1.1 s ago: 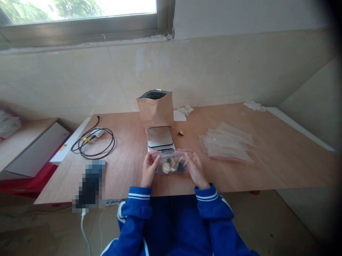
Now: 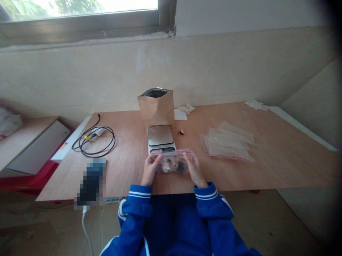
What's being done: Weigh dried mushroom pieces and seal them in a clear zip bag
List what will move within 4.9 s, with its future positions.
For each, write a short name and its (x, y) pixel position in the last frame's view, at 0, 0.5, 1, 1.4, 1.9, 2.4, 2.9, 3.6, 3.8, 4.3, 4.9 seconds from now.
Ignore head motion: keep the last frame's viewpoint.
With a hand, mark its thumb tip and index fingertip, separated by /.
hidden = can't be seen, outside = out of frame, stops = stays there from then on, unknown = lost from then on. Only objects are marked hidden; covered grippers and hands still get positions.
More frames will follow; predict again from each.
clear zip bag of dried mushrooms: (173, 164) (172, 164) (172, 164) (171, 164) (171, 164) (169, 168) stops
left hand: (161, 156)/(161, 155) (163, 157)/(163, 155) (166, 158)/(165, 154) (167, 158)/(167, 159) (166, 159)/(166, 158) (166, 162)/(167, 162) (164, 163)/(166, 162) (166, 164)/(166, 162) (166, 165)/(167, 163) (165, 164)/(165, 164) (163, 163)/(163, 162)
right hand: (184, 153)/(180, 152) (181, 154)/(178, 153) (180, 155)/(176, 152) (177, 157)/(174, 156) (178, 157)/(177, 146) (169, 159)/(168, 161) (169, 162)/(169, 161) (172, 158)/(172, 163) (172, 159)/(171, 163) (174, 161)/(175, 164) (177, 161)/(177, 162)

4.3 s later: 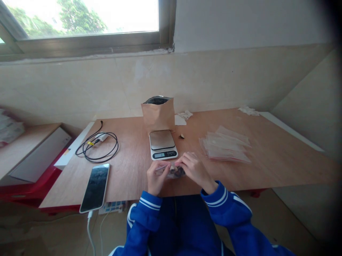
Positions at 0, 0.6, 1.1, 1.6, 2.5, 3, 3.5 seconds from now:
clear zip bag of dried mushrooms: (173, 171) (172, 171) (174, 172) (185, 172) (195, 148) (194, 149) (202, 146)
left hand: (169, 166)/(168, 166) (167, 165)/(167, 165) (170, 165)/(170, 164) (173, 159)/(178, 158) (196, 146)/(189, 137) (204, 157)/(199, 147) (208, 153)/(205, 143)
right hand: (177, 163)/(178, 166) (181, 163)/(180, 164) (179, 166)/(178, 164) (192, 161)/(190, 160) (229, 144)/(224, 146) unknown

